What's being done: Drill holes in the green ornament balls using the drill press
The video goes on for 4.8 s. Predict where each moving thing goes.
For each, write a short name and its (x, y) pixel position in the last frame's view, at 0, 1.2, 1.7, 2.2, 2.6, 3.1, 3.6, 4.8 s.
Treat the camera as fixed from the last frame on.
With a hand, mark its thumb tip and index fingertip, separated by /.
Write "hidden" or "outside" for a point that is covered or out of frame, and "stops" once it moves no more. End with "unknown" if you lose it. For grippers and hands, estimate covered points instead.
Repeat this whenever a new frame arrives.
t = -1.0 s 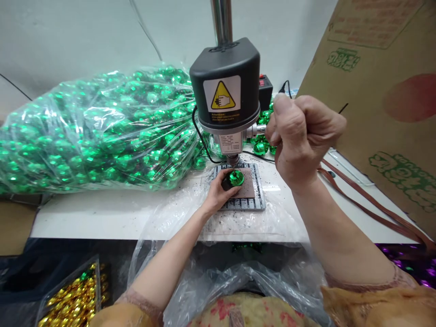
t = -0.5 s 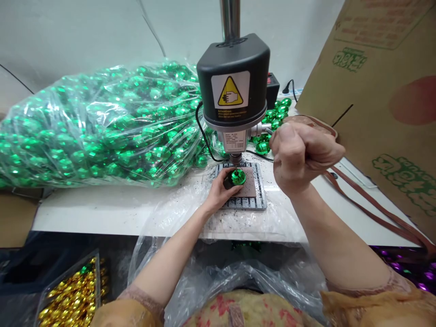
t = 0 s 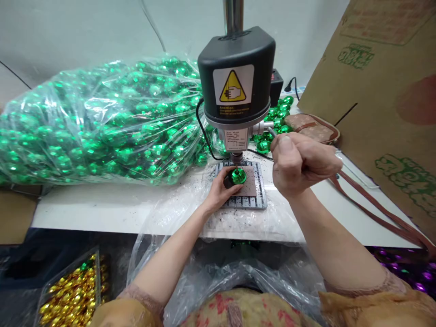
drill press feed lever with red knob: (274, 134) (281, 122) (285, 120) (290, 115) (320, 106) (324, 106) (291, 117) (271, 134)
green faceted ornament ball: hidden hidden hidden (280, 174) (227, 178) (239, 174) stops
left hand: (244, 185)/(237, 168) (249, 287)/(248, 260) unknown
right hand: (281, 140)/(294, 167) (291, 68)/(292, 122) (290, 66)/(296, 124) (300, 57)/(302, 122) (294, 63)/(299, 123) (301, 57)/(300, 122) (295, 69)/(298, 127) (281, 141)/(298, 169)

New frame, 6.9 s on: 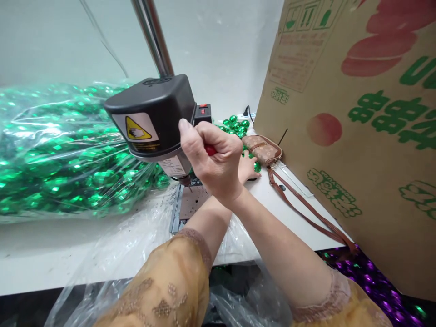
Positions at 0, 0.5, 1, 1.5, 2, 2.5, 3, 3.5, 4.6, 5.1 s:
drill press feed lever with red knob: (210, 151) (212, 150) (213, 152) (213, 154) (212, 153) (193, 158) (195, 156) (191, 160) (197, 128) (211, 116)
handful of green ornament balls: (255, 164) (261, 179) (261, 182) (267, 168) (271, 175) (163, 230) (151, 224) (131, 232) (137, 235) (136, 237)
left hand: (260, 175)/(256, 163) (265, 190)/(260, 178) (270, 198)/(260, 185) (276, 177)/(261, 171) (283, 191)/(271, 176) (171, 249)/(166, 225) (160, 233)/(155, 209) (154, 229)/(150, 217) (147, 240)/(145, 223) (145, 240)/(142, 223)
right hand: (180, 122)/(210, 157) (182, 122)/(210, 158) (183, 125)/(208, 161) (183, 125)/(211, 163) (182, 125)/(210, 163) (184, 127)/(199, 168) (184, 128)/(197, 168) (182, 128)/(198, 168) (175, 86)/(196, 118) unknown

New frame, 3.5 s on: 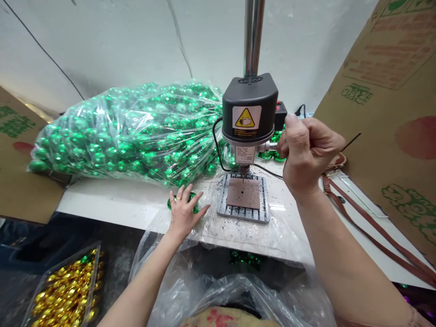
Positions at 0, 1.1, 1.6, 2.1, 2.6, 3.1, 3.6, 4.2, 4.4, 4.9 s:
drill press feed lever with red knob: (281, 145) (287, 117) (295, 109) stops
handful of green ornament balls: hidden hidden hidden hidden (285, 156) (302, 176) (314, 179) (201, 190) (205, 192) (207, 193)
left hand: (205, 204)/(202, 194) (198, 211)/(198, 198) (197, 211)/(196, 197) (198, 211)/(197, 197) (199, 211)/(194, 195) (274, 209)/(279, 199) (237, 227)/(242, 215) (195, 214)/(186, 196) (198, 209)/(193, 193) (200, 207)/(193, 190)
right hand: (291, 115)/(286, 153) (283, 79)/(288, 109) unknown

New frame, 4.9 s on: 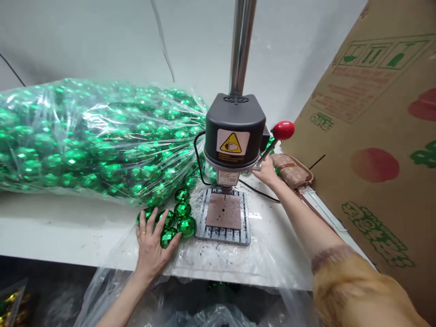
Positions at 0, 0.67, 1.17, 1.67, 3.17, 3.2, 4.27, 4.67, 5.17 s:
handful of green ornament balls: hidden hidden (260, 167) (260, 168) (178, 212) (178, 211) (181, 206) (181, 206) hidden
green faceted ornament ball: hidden hidden hidden hidden hidden hidden (193, 218) (193, 218) (202, 215)
left hand: (175, 230)/(168, 210) (176, 230)/(169, 212) (178, 231)/(170, 213) (179, 233)/(170, 214) (163, 237)/(155, 214) (163, 237)/(153, 214) (169, 229)/(162, 210) (187, 243)/(184, 227) (207, 214)/(207, 201)
right hand: (249, 165)/(253, 155) (245, 164)/(251, 160) (245, 169)/(252, 163) (244, 172)/(249, 167) (173, 232)/(161, 218) (171, 228)/(158, 214) (331, 140)/(325, 127) (280, 98)/(275, 129) (287, 95)/(279, 127)

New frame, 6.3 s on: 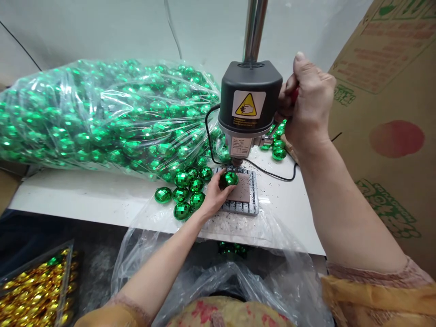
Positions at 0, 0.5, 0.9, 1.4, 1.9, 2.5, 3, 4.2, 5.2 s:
drill press feed lever with red knob: (294, 97) (300, 97) (292, 133) (276, 143) (273, 144) (274, 144) (272, 149) (281, 131) (285, 129)
green faceted ornament ball: (198, 201) (198, 201) (198, 201) (198, 201) (198, 201) (198, 201) (198, 201) (198, 201) (228, 177)
left hand: (235, 185)/(227, 169) (240, 188)/(235, 174) (239, 189)/(234, 174) (240, 189)/(234, 174) (240, 188)/(234, 174) (240, 188)/(234, 173) (240, 188)/(234, 174) (221, 264)/(232, 256) (233, 181)/(225, 170)
right hand: (300, 52)/(291, 89) (302, 48)/(293, 87) (298, 83)/(293, 135) (284, 126)/(285, 163) (280, 142)/(286, 173) (277, 144)/(289, 172) (267, 163)/(283, 181) (293, 94)/(295, 130) (299, 86)/(292, 129)

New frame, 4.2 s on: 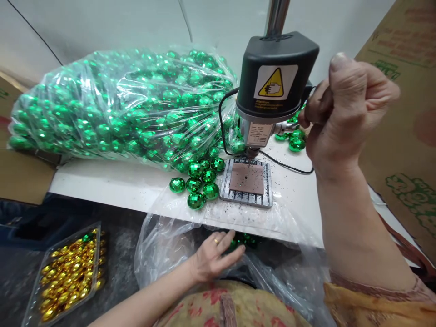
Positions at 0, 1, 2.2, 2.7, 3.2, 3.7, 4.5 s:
drill press feed lever with red knob: (310, 114) (319, 109) (303, 127) (299, 129) (296, 132) (303, 123) (310, 117)
green faceted ornament ball: (211, 191) (241, 167) (249, 171) (249, 171) (249, 172) (248, 171) hidden
left hand: (233, 251)/(245, 244) (246, 171)/(237, 160) (254, 178)/(247, 165) (254, 178)/(248, 166) (254, 178)/(248, 165) (253, 176)/(246, 165) (205, 205)/(202, 193)
right hand: (340, 59)/(329, 111) (348, 48)/(325, 110) (315, 112)/(311, 152) (312, 126)/(309, 159) (299, 143)/(317, 167) (319, 99)/(313, 139) (342, 67)/(323, 118)

